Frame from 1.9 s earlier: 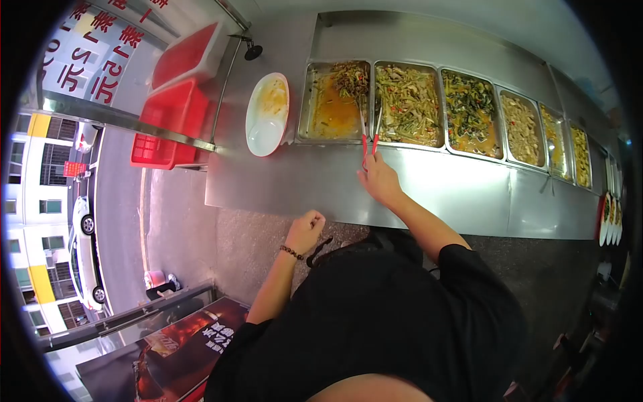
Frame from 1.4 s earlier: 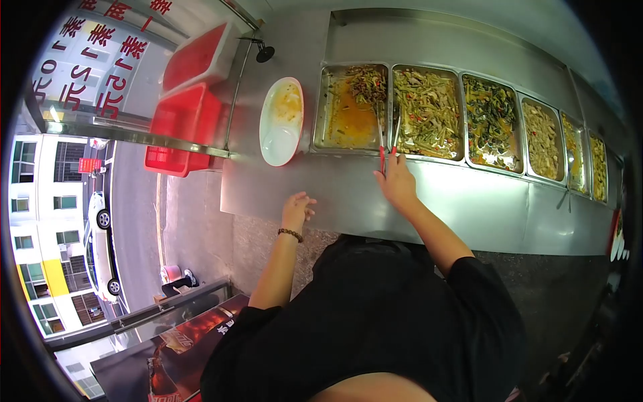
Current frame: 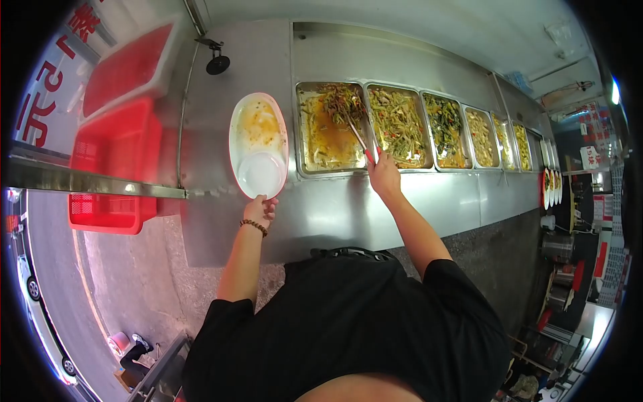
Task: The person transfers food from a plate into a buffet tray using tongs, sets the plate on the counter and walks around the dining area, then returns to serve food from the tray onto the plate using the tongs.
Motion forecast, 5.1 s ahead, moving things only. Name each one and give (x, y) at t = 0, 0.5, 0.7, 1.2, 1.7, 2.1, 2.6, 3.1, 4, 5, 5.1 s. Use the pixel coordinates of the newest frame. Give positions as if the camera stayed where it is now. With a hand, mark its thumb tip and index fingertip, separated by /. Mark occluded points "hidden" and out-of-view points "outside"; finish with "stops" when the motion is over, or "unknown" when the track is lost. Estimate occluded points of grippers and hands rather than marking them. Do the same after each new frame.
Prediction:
white oval plate with red rim: (258, 147) (260, 144) (262, 144) (296, 151) (323, 151) (340, 144) (344, 140) (312, 146) (304, 154) (317, 153) (321, 150)
metal tongs with red handles: (361, 138) (356, 132) (356, 129) (365, 129) (379, 132) (383, 133) (367, 142) (374, 135) (364, 121) (370, 124) (375, 122)
portion of stir-fried greens: hidden hidden hidden hidden (365, 108) (366, 95) (349, 117) (310, 122) (297, 129) (315, 128) (320, 125)
left hand: (264, 195)/(271, 198) (266, 192)/(274, 192) (268, 196)/(275, 195) (292, 206)/(298, 205) (311, 201)/(317, 202) (328, 188)/(332, 190) (332, 189)/(334, 191) (307, 198)/(312, 199) (300, 210)/(306, 209) (309, 203)/(313, 205) (313, 199)/(316, 201)
right hand: (370, 164)/(382, 157) (365, 154)/(376, 152) (365, 154)/(376, 150) (372, 156)/(379, 151) (387, 159)/(393, 152) (397, 165)/(402, 155) (385, 178)/(391, 164) (385, 164)/(393, 156) (374, 145)/(381, 141) (381, 151)/(385, 143) (386, 149)/(391, 141)

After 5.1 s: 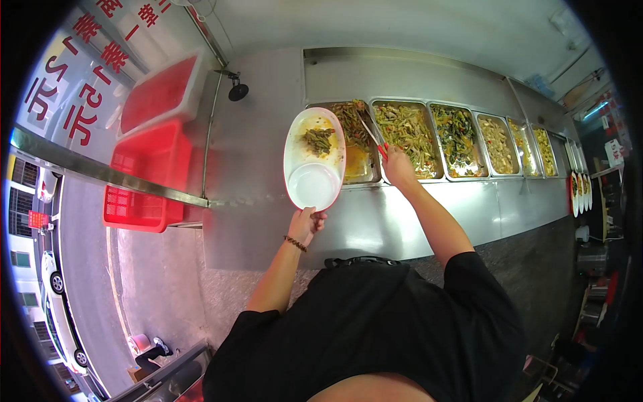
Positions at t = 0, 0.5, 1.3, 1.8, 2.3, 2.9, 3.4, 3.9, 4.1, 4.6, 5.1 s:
white oval plate with red rim: (314, 160) (329, 152) (309, 158) (293, 165) (292, 165) (305, 161) (324, 153) (317, 156) (305, 156) (271, 156) (270, 157)
metal tongs with red handles: (373, 134) (352, 150) (377, 142) (369, 151) (362, 134) (371, 138) (353, 141) (349, 139) (352, 137) (356, 156) (360, 165)
portion of stir-fried greens: (318, 140) (330, 129) (308, 137) (293, 144) (292, 143) (306, 140) (325, 133) (319, 133) (307, 132) (270, 136) (269, 137)
left hand: (314, 207)/(318, 209) (324, 200)/(330, 204) (310, 207)/(314, 211) (299, 215)/(303, 217) (298, 215)/(302, 218) (304, 209)/(308, 213) (319, 201)/(321, 207) (315, 203)/(317, 207) (304, 202)/(307, 205) (275, 196)/(278, 197) (273, 197)/(278, 200)
right hand: (385, 159)/(390, 151) (373, 180)/(378, 170) (385, 171)/(394, 163) (376, 174)/(382, 171) (371, 156)/(378, 150) (379, 161)/(384, 157) (371, 172)/(375, 163) (368, 173)/(376, 166) (368, 171)/(375, 168) (369, 184)/(375, 176) (373, 192)/(380, 181)

